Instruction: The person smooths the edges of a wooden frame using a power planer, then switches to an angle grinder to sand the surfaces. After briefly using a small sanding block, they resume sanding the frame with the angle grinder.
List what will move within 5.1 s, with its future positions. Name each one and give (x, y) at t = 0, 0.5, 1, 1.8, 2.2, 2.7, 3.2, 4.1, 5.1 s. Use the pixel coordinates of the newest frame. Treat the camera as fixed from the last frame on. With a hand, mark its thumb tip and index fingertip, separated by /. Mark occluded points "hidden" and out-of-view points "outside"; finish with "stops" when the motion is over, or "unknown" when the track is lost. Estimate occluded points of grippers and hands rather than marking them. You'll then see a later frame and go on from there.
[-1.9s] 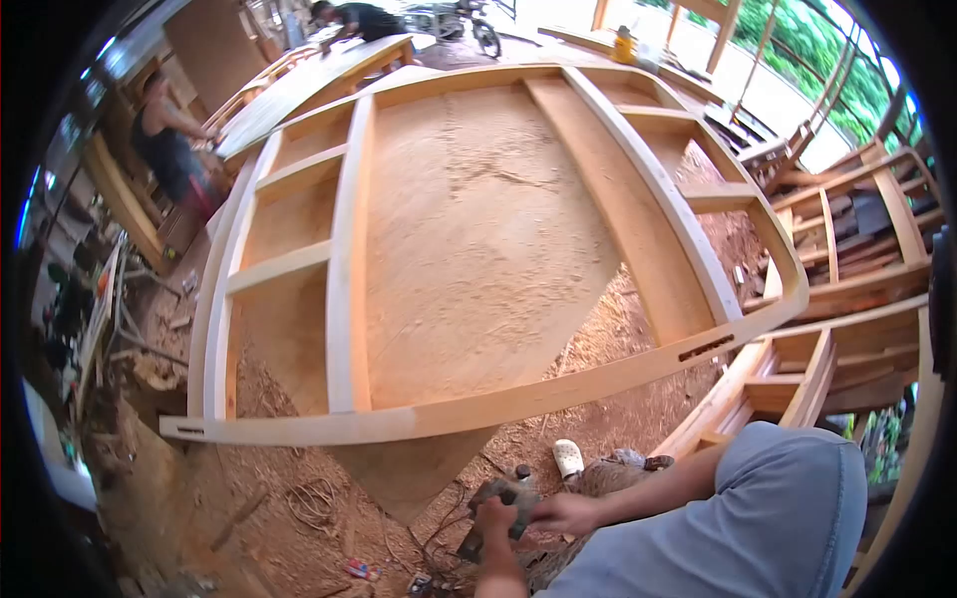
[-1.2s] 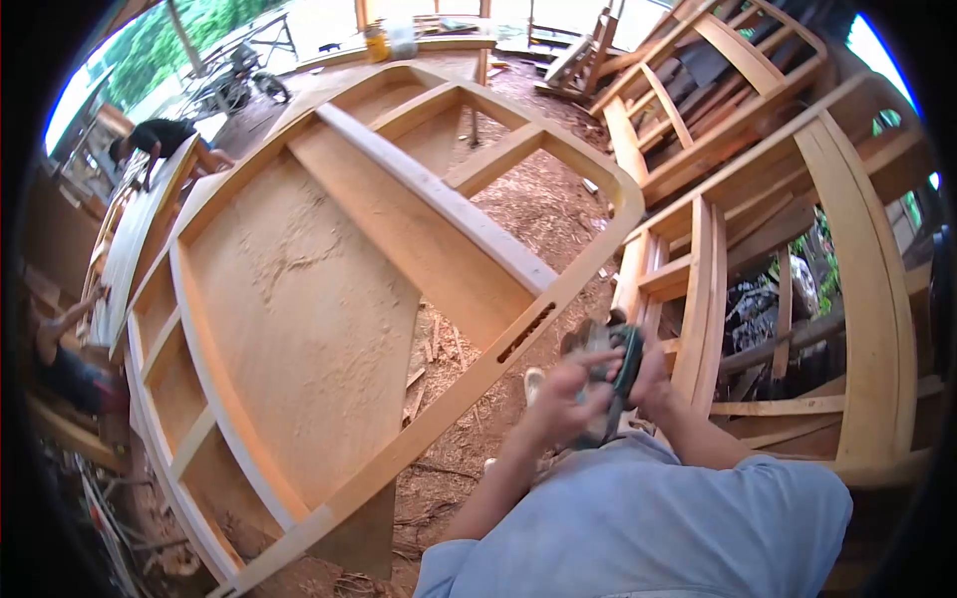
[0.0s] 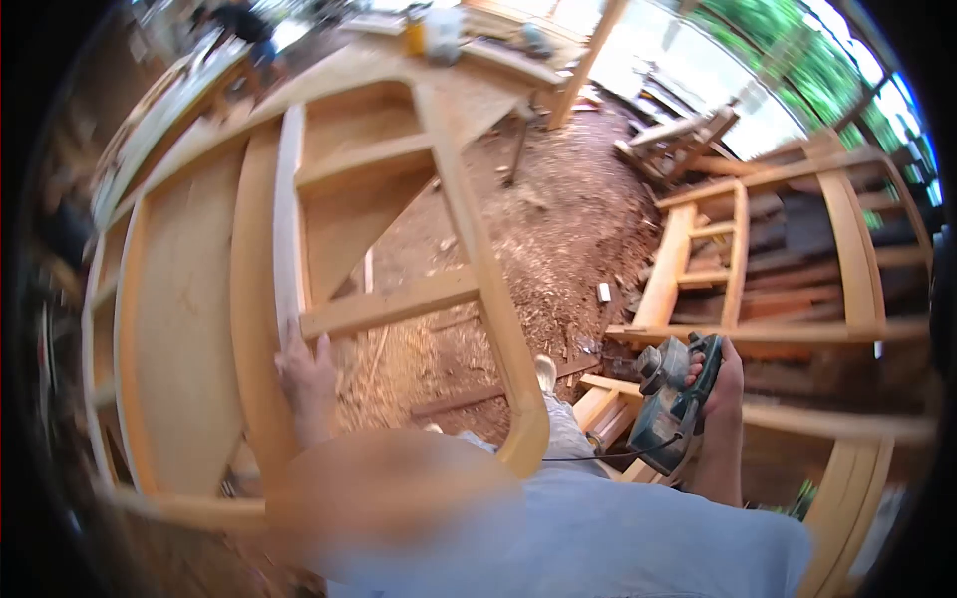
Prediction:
green electric power planer: (673, 401) (637, 251) (546, 248) (374, 299) (313, 323) (486, 264) (353, 308) (502, 263) (398, 295)
left hand: (321, 334)/(291, 314) (317, 354)/(289, 360) (317, 317)/(295, 336) (269, 427)/(275, 451) (270, 436)/(273, 455) (276, 434)/(281, 449) stops
right hand: (725, 331)/(704, 337) (643, 210)/(639, 229) (590, 206)/(583, 230) (368, 266)/(399, 285) (267, 299)/(299, 317) (526, 219)/(522, 251) (334, 280)/(371, 296) (542, 221)/(537, 251) (399, 268)/(431, 285)

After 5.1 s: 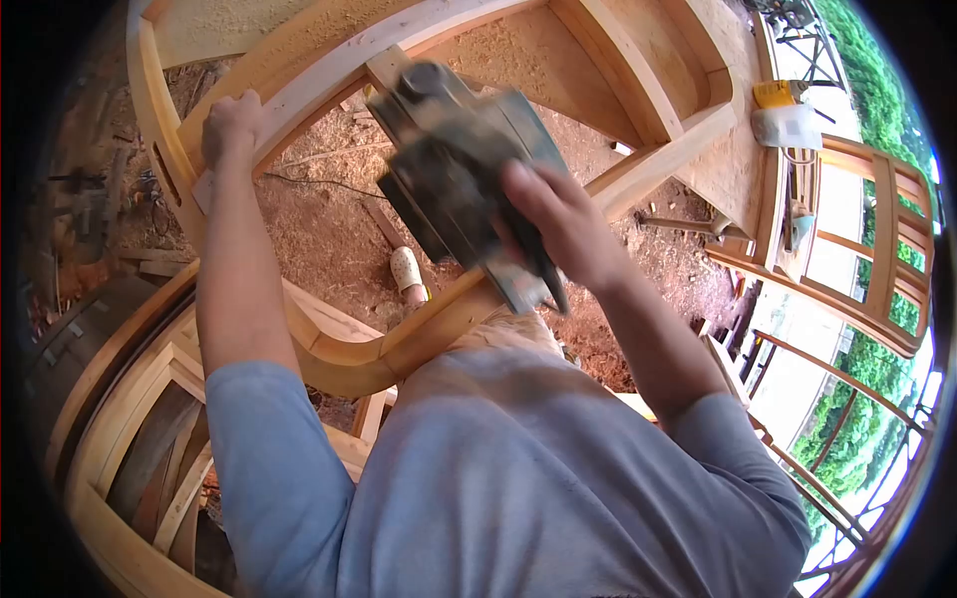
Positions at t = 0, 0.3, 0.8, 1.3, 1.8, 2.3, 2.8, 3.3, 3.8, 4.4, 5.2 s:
green electric power planer: (468, 175) (555, 291) (414, 113) (449, 137) (528, 242) (393, 69) (529, 226) (622, 330) (508, 213) (380, 59) (633, 337)
left hand: (247, 93)/(236, 105) (249, 92)/(239, 106) (247, 93)/(238, 108) (244, 92)/(235, 105) (247, 95)/(239, 109) (247, 96)/(236, 108) (241, 92)/(233, 106) (437, 65)/(396, 78) (243, 100)/(232, 100) (251, 104)/(243, 105) (427, 84)/(396, 85)
right hand: (509, 166)/(500, 214) (620, 348)/(578, 330) (431, 67)/(436, 127) (469, 102)/(465, 162) (595, 288)/(556, 284) (378, 4)/(379, 56) (579, 235)/(563, 267) (684, 362)/(641, 351) (562, 237)/(535, 258) outside/(378, 51) (700, 354)/(668, 356)

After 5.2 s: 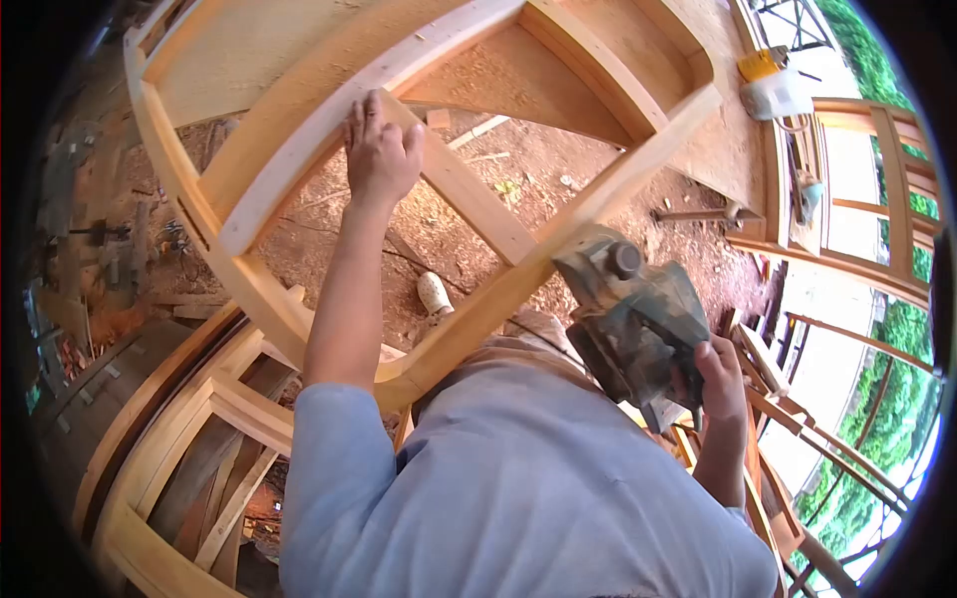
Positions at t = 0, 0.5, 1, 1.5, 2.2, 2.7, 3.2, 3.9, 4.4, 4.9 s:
green electric power planer: (636, 329) (723, 318) (750, 238) (746, 150) (725, 139) (712, 128) (670, 51) (629, 24) outside (685, 97)
left hand: (414, 120)/(389, 124) (447, 108)/(406, 116) (631, 95)/(599, 84) (588, 29)/(547, 25) (542, 7)/(507, 9) (401, 10)/(373, 39) (400, 12)/(374, 41) (392, 24)/(380, 54) (399, 15)/(378, 47) (397, 18)/(373, 43)
right hand: (702, 336)/(675, 344) (764, 324)/(736, 326) (786, 247)/(770, 256) (784, 172)/(762, 186) (746, 154)/(728, 169) (730, 140)/(710, 153) (676, 38)/(658, 67) (635, 18)/(627, 42) outside (722, 114)/(702, 133)

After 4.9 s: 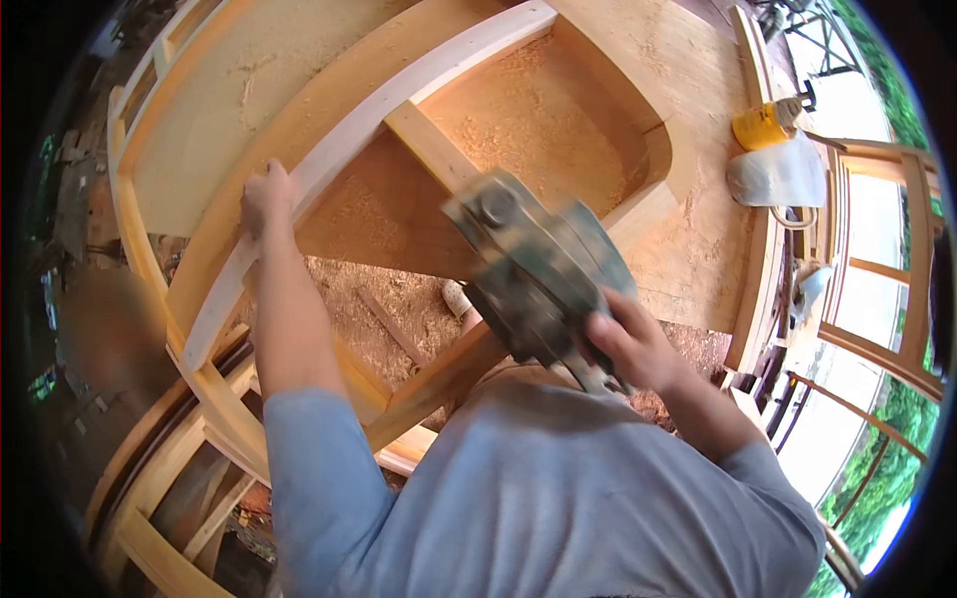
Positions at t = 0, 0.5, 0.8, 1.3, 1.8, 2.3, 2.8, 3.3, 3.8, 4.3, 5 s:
green electric power planer: (546, 277) (510, 249) (397, 138) (522, 271) (496, 242) (391, 127) (577, 330) (432, 175) (438, 173) (628, 365) (565, 309)
left hand: (271, 158)/(264, 181) (276, 160)/(267, 182) (274, 159)/(269, 179) (273, 162)/(266, 179) (275, 163)/(268, 182) (275, 162)/(267, 176) (275, 161)/(268, 179) (274, 164)/(268, 180) (275, 162)/(269, 176) (418, 127)/(396, 129) (273, 157)/(266, 172)
right hand: (592, 313)/(571, 323) (549, 282)/(539, 294) (378, 87)/(405, 137) (571, 296)/(568, 322) (535, 258)/(536, 284) (360, 64)/(375, 110) (630, 384)/(604, 369) (433, 148)/(445, 189) (426, 133)/(446, 184) (675, 404)/(654, 401) (604, 348)/(585, 354)

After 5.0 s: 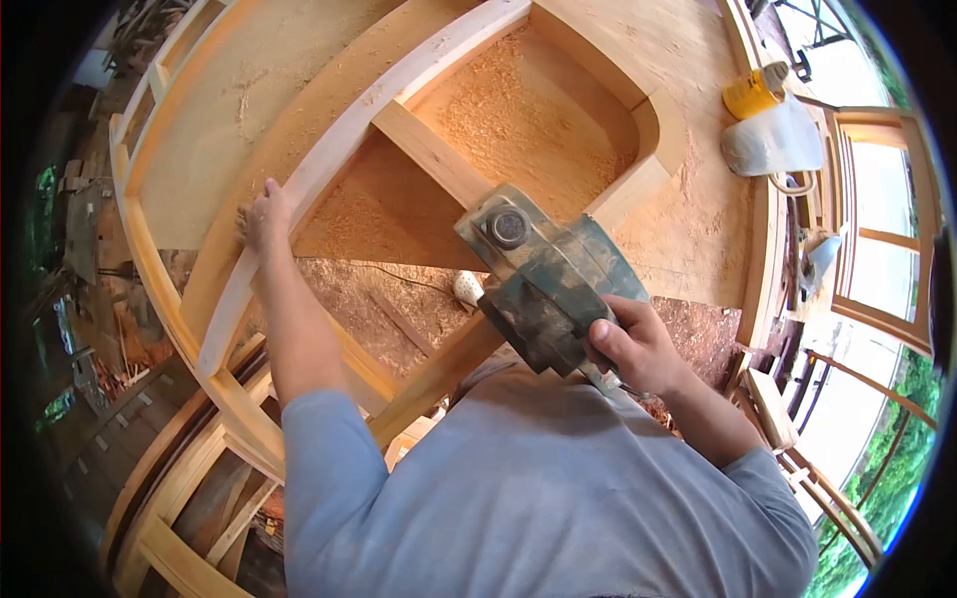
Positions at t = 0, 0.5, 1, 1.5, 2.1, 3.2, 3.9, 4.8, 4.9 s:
green electric power planer: (553, 284) (411, 158) (419, 147) (650, 336) (707, 345) (558, 502) (478, 485) (334, 431) (300, 417)
left hand: (272, 167)/(267, 181) (269, 189)/(262, 195) (269, 186)/(266, 196) (370, 119)/(351, 122) (533, 303)/(496, 297) (404, 449)/(388, 419) (318, 425)/(313, 415) (191, 333)/(191, 338) (190, 333)/(193, 338)
right hand: (593, 320)/(580, 330) (394, 123)/(426, 172) (399, 121)/(419, 159) (697, 366)/(683, 370) (751, 351)/(732, 353) (604, 520)/(591, 497) (521, 504)/(501, 481) (354, 470)/(378, 463) (309, 429)/(336, 436)

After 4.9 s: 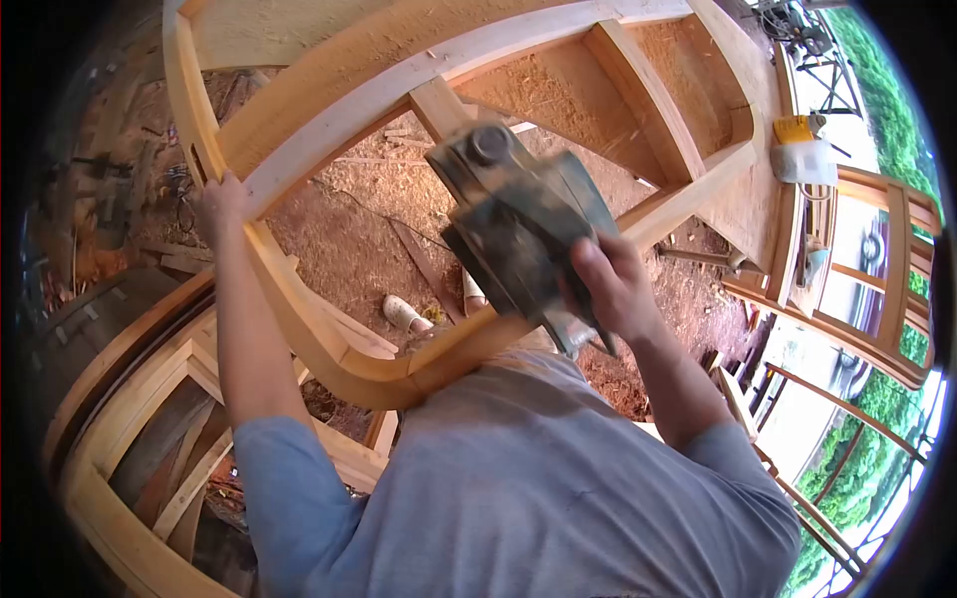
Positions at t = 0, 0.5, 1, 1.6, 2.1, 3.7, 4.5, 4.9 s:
green electric power planer: (523, 235) (437, 115) (586, 341) (500, 471) (507, 493) (156, 182) (87, 110) (129, 103)
left hand: (226, 163)/(216, 182) (223, 172)/(223, 181) (227, 177)/(227, 182) (325, 186)/(321, 159) (450, 148)/(436, 126) (152, 242)/(162, 251) (169, 294)/(173, 298) (128, 282)/(136, 287)
right hand: (577, 235)/(565, 269) (469, 51)/(458, 101) (653, 342)/(631, 349) (566, 489)/(555, 476) (544, 499)/(533, 498) (129, 133)/(144, 151) unknown

